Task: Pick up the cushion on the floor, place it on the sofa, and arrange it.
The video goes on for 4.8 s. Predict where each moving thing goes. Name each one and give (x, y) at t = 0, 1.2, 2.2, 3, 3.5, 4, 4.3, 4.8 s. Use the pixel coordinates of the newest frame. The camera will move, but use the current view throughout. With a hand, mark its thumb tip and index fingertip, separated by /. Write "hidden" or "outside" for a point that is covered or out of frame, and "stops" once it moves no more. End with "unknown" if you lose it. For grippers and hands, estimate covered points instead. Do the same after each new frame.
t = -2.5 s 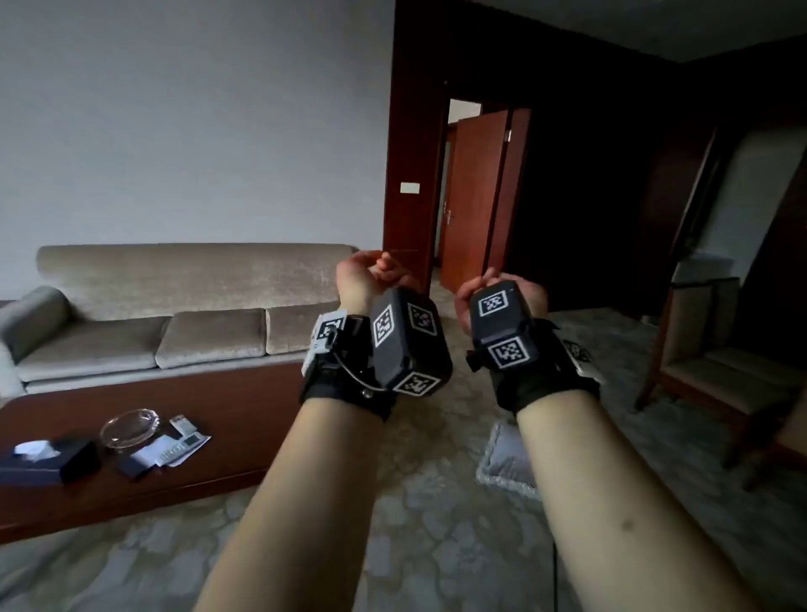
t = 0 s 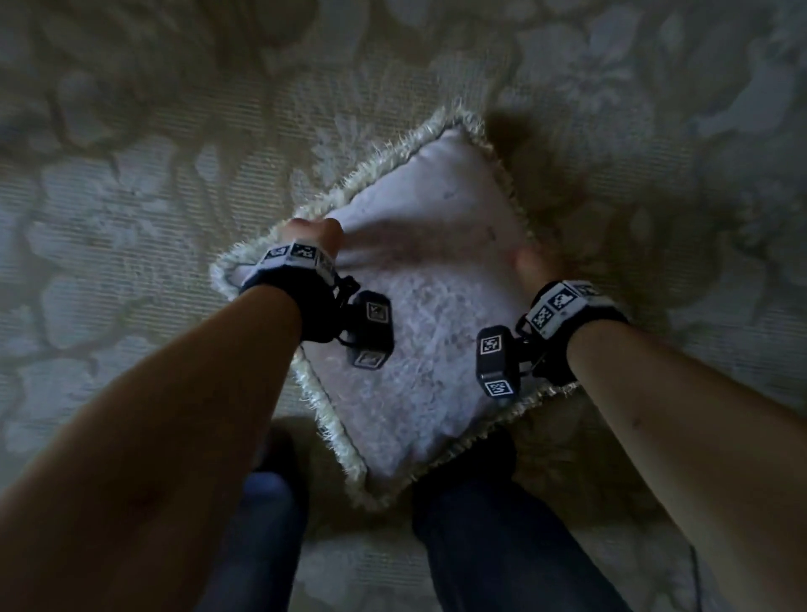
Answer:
grey fringed velvet cushion: (410, 303) outside hidden hidden hidden outside outside outside

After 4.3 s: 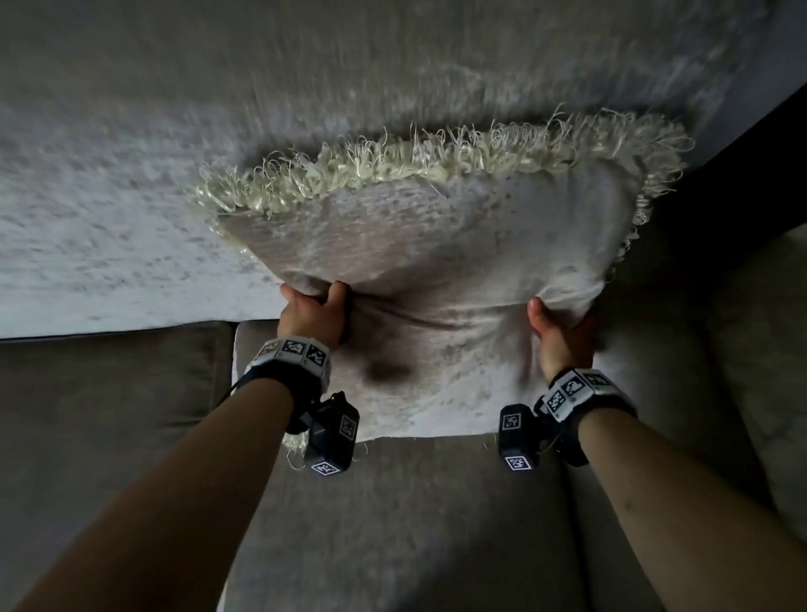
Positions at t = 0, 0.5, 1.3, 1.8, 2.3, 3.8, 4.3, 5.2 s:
grey fringed velvet cushion: (435, 297) (438, 400) (421, 411) (441, 451) (419, 429) (406, 408) (418, 392) (457, 321)
left hand: (335, 283)/(291, 293) (341, 336)/(304, 337) (380, 282)/(359, 234) (401, 338)/(384, 290) (424, 476)/(413, 417) (382, 347)/(347, 303) (346, 389)/(319, 399) (364, 251)/(298, 227)
right hand: (530, 300)/(584, 302) (524, 360)/(555, 350) (474, 272)/(501, 229) (456, 371)/(467, 319) (422, 475)/(429, 423) (442, 330)/(455, 293) (379, 313)/(427, 254) (488, 244)/(540, 228)

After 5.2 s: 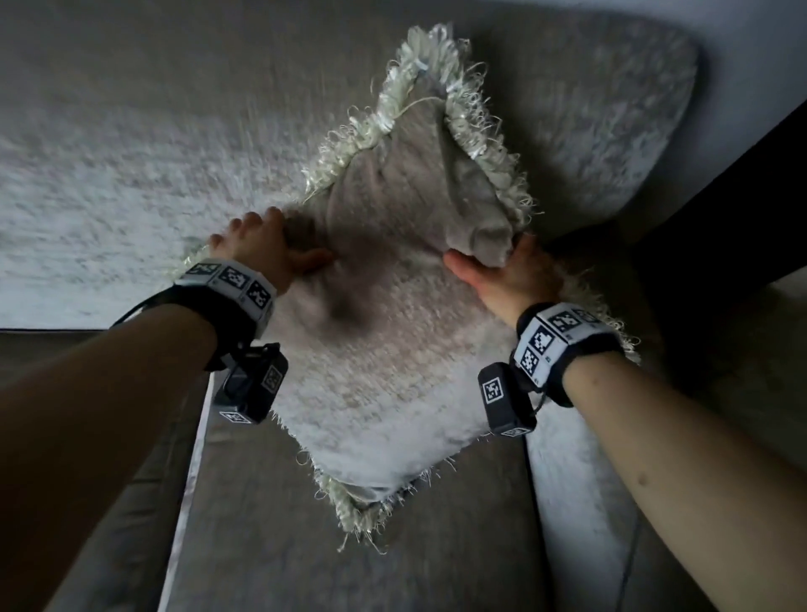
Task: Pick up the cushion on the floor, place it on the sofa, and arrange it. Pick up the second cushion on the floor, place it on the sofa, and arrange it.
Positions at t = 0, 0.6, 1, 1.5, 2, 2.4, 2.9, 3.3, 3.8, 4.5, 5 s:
grey fringed velvet cushion: (397, 303) (371, 313) (355, 301) (366, 288) (364, 294) (384, 289) (290, 360) stops
left hand: (333, 252)/(277, 229) (274, 253)/(242, 275) (240, 259)/(206, 291) (251, 256)/(228, 287) (242, 285)/(203, 286) (144, 326)/(127, 325) outside outside outside outside outside
right hand: (444, 248)/(501, 244) (440, 260)/(483, 259) (427, 249)/(464, 260) (432, 235)/(476, 224) (424, 257)/(496, 220) (239, 326)/(248, 303) outside outside outside outside outside

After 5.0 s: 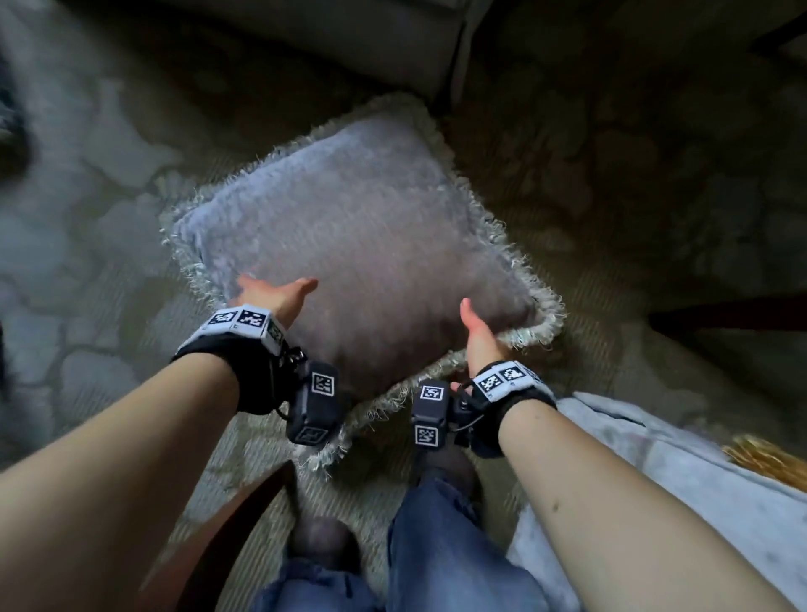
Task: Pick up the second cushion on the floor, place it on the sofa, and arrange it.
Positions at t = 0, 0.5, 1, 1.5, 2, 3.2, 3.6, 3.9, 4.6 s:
grey fringed velvet cushion: (359, 259) (362, 267) (505, 301) hidden hidden hidden hidden hidden hidden
left hand: (314, 275)/(244, 281) (293, 259)/(274, 286) (321, 257)/(293, 307) unknown
right hand: (460, 283)/(469, 338) (432, 253)/(442, 290) (768, 233)/(716, 268) unknown

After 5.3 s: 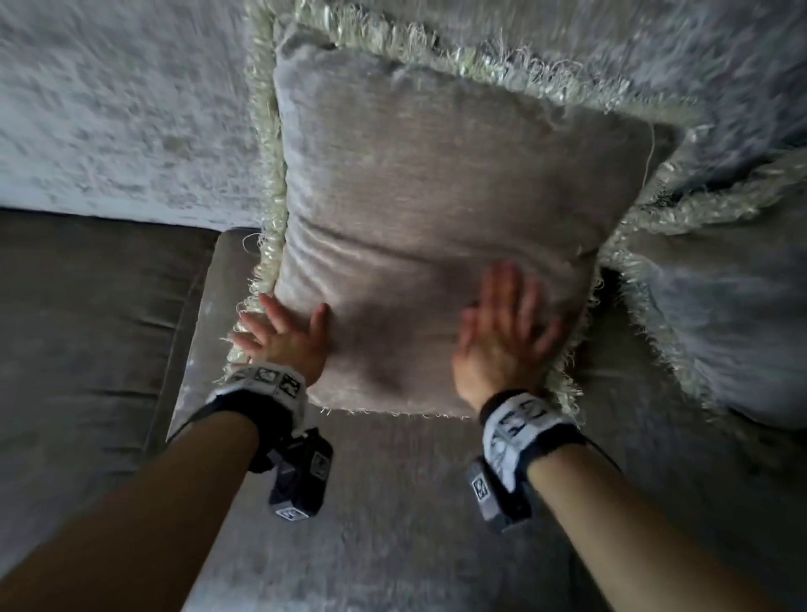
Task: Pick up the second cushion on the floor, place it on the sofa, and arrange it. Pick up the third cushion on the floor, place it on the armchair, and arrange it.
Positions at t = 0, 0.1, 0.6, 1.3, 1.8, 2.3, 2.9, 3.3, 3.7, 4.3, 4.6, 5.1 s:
grey fringed velvet cushion: (435, 233) (432, 233) (431, 230) (385, 143) (396, 154) (395, 172) (395, 164) (406, 174) (406, 174) hidden hidden hidden
left hand: (321, 303)/(260, 296) (299, 280)/(246, 285) (348, 290)/(292, 287) (272, 58)/(216, 27) (292, 135)/(222, 113) (285, 150)/(213, 107) (373, 191)/(330, 113) (197, 57)/(174, 43) unknown
right hand: (471, 313)/(490, 270) (517, 265)/(563, 228) (430, 171)/(501, 123) (510, 90)/(549, 127) (523, 102)/(574, 119) (460, 169)/(569, 102) (420, 214)/(485, 125) (367, 142)/(361, 151) unknown

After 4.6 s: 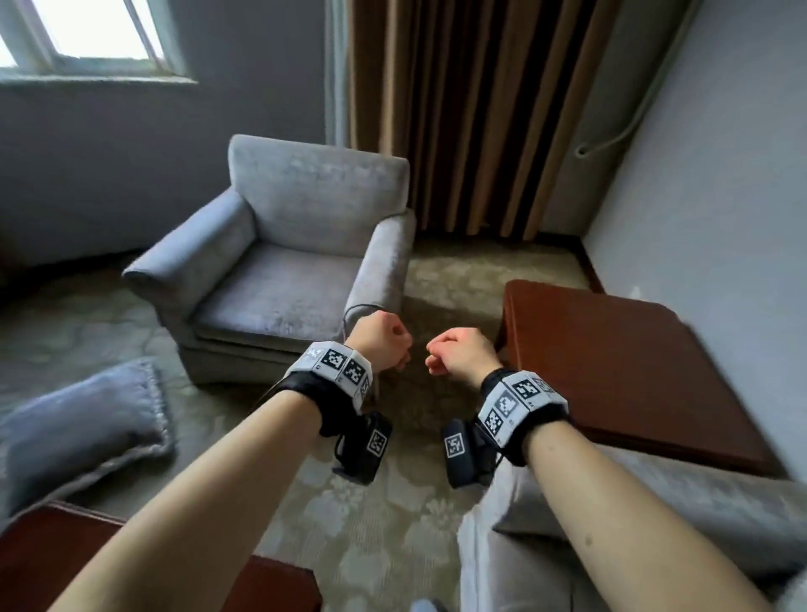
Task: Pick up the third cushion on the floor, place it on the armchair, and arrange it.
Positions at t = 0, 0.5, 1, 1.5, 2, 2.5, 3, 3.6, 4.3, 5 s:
grey fringed velvet cushion: (82, 429) (82, 429) (82, 429) (82, 429) (82, 429) (72, 426) (51, 381) (91, 194) (283, 190) (283, 217)
left hand: (405, 338)/(410, 355) (226, 280)/(239, 290) (76, 250)/(87, 245) outside outside (51, 428)/outside (3, 386)/outside (49, 181)/(29, 192) (250, 185)/(241, 195) (281, 195)/(278, 192)
right hand: (433, 350)/(428, 359) (253, 274)/(254, 277) (114, 241)/(108, 242) (7, 267)/(6, 269) (33, 362)/(36, 364) (95, 401)/(141, 380) (64, 349)/(102, 346) (131, 175)/(173, 181) (306, 175)/(333, 180) (300, 197)/(312, 188)

